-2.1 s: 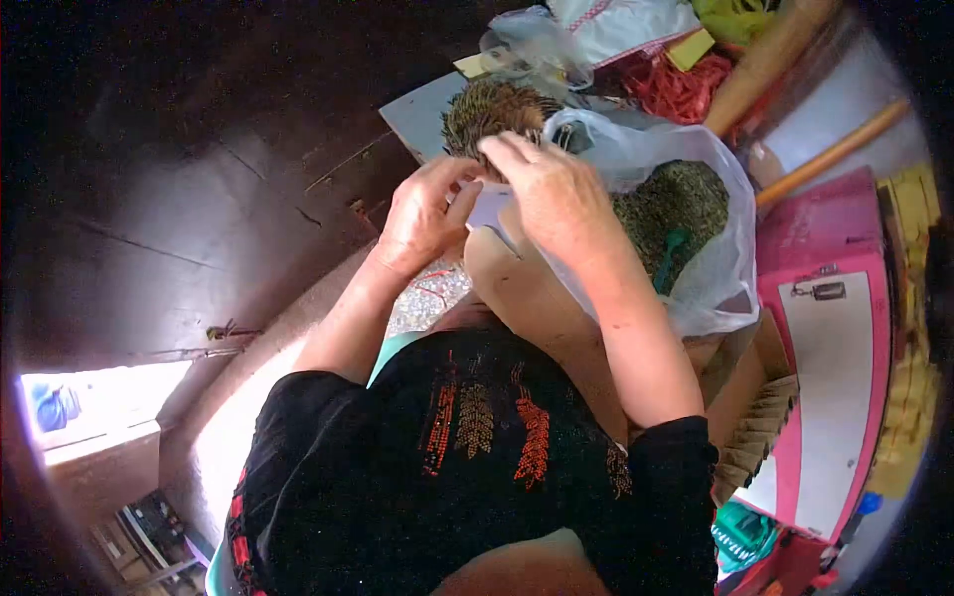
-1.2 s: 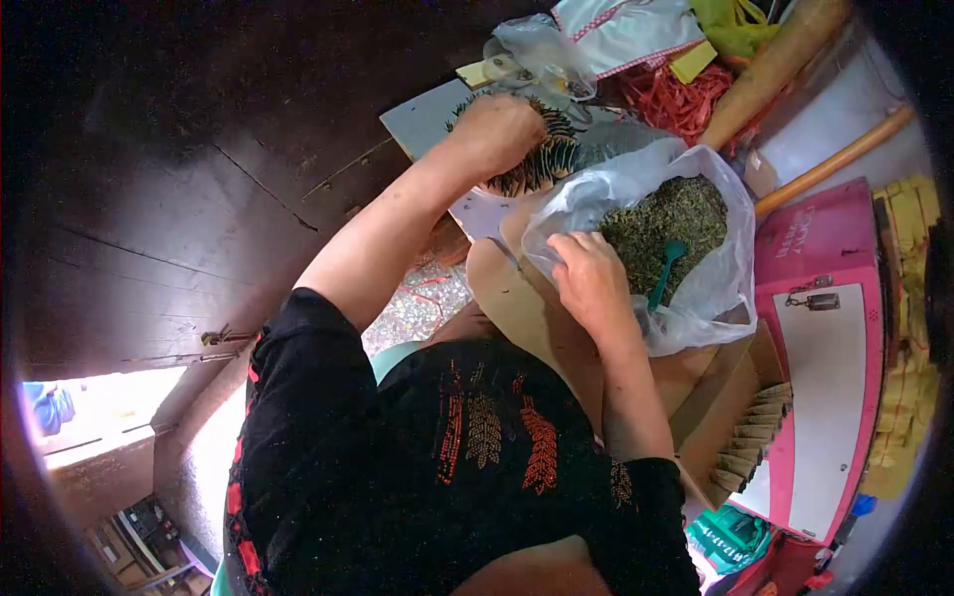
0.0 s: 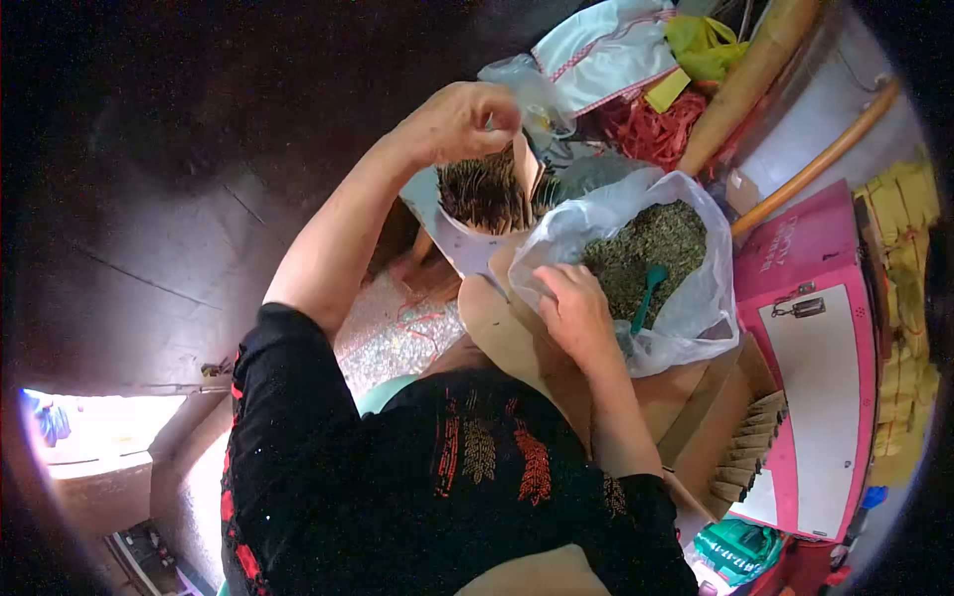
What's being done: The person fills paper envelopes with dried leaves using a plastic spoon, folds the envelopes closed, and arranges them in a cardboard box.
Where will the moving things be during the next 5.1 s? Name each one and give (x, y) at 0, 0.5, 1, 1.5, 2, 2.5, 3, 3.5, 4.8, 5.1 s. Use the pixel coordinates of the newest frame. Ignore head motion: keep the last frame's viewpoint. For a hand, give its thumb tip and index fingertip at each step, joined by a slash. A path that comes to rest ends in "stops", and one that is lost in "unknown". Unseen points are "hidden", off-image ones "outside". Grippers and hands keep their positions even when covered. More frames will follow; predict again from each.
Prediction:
brown paper envelope: (526, 171) (630, 235) (655, 313) (621, 313) (610, 303) (655, 294) (642, 301) (628, 288) (637, 247) (628, 247)
green plastic spoon: (647, 297) (647, 297) (647, 297) (647, 297) (647, 297) (647, 297) (647, 297) (647, 297) (704, 300) (700, 294)
left hand: (504, 138)/(503, 131) (606, 201)/(596, 191) (651, 267)/(646, 261) (649, 277)/(647, 276) (647, 288)/(637, 289) (626, 323)/(643, 284) (618, 318)/(650, 284) (609, 312)/(627, 268) (627, 285)/(636, 246) (619, 284)/(625, 248)
right hand: (551, 296)/(545, 275) (672, 277)/(690, 234) (683, 317)/(687, 276) (652, 344)/(666, 308) (618, 334)/(624, 308) (653, 317)/(656, 297) (630, 336)/(628, 304) (613, 329)/(621, 300) (699, 301)/(697, 296) (700, 299)/(696, 289)

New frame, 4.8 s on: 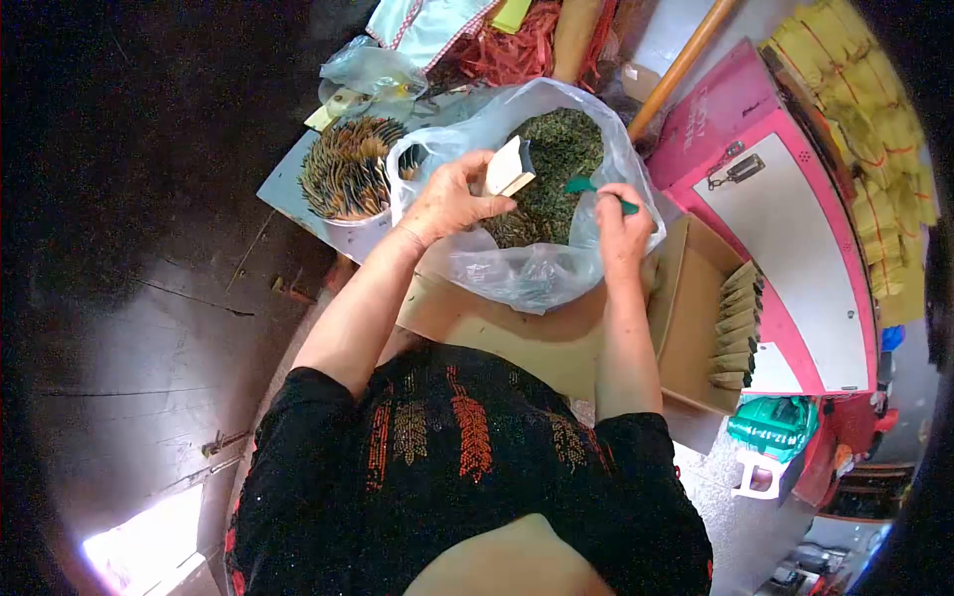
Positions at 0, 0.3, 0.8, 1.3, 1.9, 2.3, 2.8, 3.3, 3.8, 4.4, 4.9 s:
brown paper envelope: (508, 168) (503, 172) (510, 173) (524, 182) stops
green plastic spoon: (599, 194) (590, 190) (562, 196) (630, 193) (610, 199) (574, 196) (585, 185) (607, 186) (583, 187) (574, 202) (626, 190)
left hand: (511, 210)/(509, 167) (507, 212)/(502, 174) (508, 211)/(500, 174) (516, 216)/(502, 182) (518, 219)/(503, 191) (521, 218)/(510, 182) (520, 214)/(512, 174) (520, 214)/(507, 181) stops
right hand: (604, 198)/(601, 193) (604, 196)/(596, 187) (569, 188)/(563, 186) (646, 189)/(634, 187) (621, 191)/(611, 189) (565, 190)/(558, 188) (595, 178)/(590, 177) (622, 181)/(612, 179) (598, 180)/(586, 178) (578, 194)/(570, 195) (641, 186)/(631, 182)

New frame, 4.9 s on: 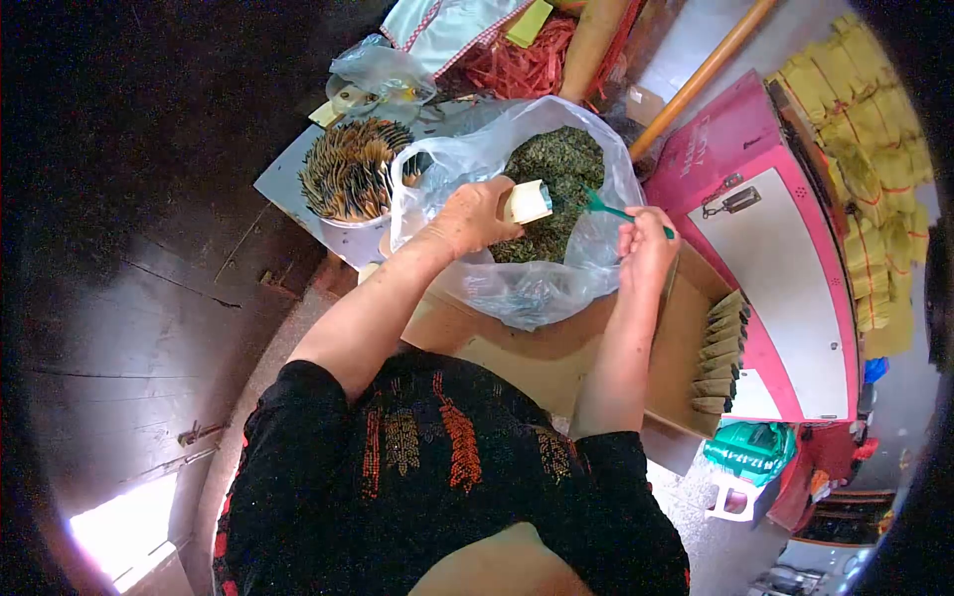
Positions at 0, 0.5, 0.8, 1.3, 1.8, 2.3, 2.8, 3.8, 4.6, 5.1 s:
brown paper envelope: (528, 203) (527, 204) (529, 203) (527, 203) (527, 204) (531, 185) (561, 224) (705, 420) stops
green plastic spoon: (625, 216) (573, 219) (596, 208) (615, 214) (578, 213) (551, 232) stops
left hand: (519, 234)/(508, 199) (518, 237)/(507, 202) (518, 235)/(507, 202) (517, 235)/(504, 205) (517, 235)/(505, 203) (524, 220)/(510, 183) (563, 259)/(573, 222) (610, 358)/(638, 333) (601, 363)/(628, 338) (600, 368)/(627, 343)
right hand: (640, 213)/(630, 208) (577, 213)/(570, 209) (611, 204)/(604, 204) (628, 212)/(620, 207) (587, 209)/(579, 206) (570, 253)/(561, 227) (598, 234)/(600, 218) (720, 427)/(722, 425) (723, 422)/(723, 419) (720, 423)/(727, 418)

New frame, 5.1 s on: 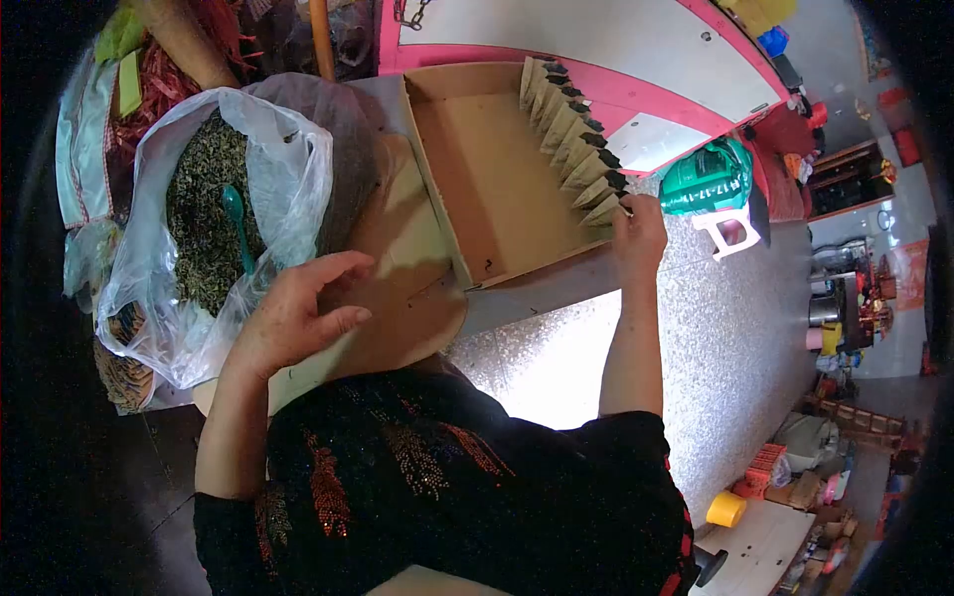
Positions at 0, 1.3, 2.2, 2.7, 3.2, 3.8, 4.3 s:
brown paper envelope: (602, 213) (203, 498) stops
brown paper envelope: hidden hidden hidden hidden hidden (112, 344) (87, 386)
left hand: (359, 320)/(368, 262) (190, 429)/(174, 400) (116, 351)/(116, 344) (116, 343)/(117, 337) (118, 339)/(116, 327) (100, 349)/(95, 343) (69, 380)/(65, 375)

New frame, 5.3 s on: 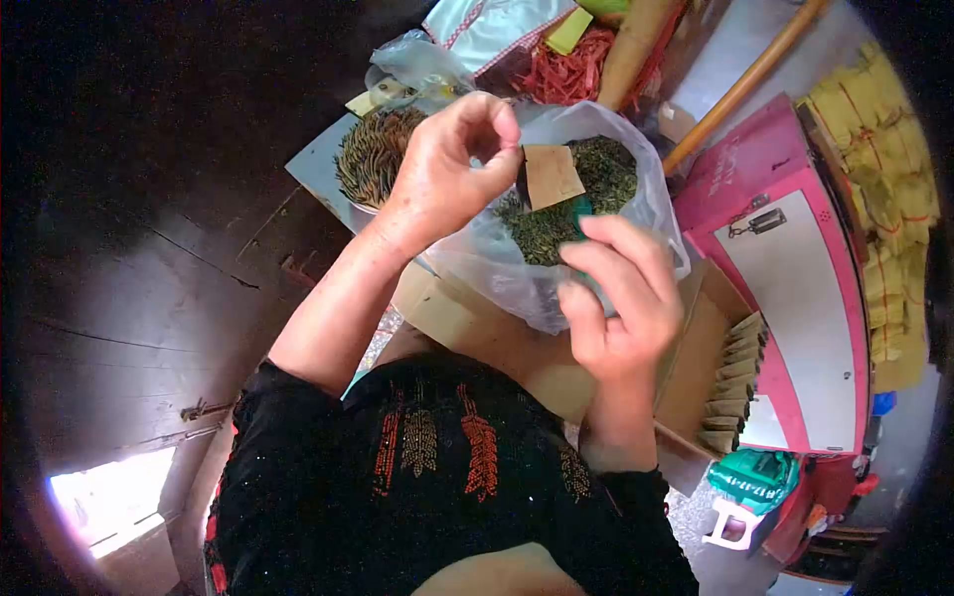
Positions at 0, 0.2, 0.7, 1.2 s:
brown paper envelope: (550, 176) (562, 197) (557, 238) (605, 217)
left hand: (515, 154)/(510, 144) (542, 182)/(541, 167) (564, 193)/(571, 177) (595, 229)/(613, 160)
right hand: (572, 291)/(577, 263) (570, 256)/(561, 229) (578, 250)/(575, 239) (614, 240)/(622, 236)

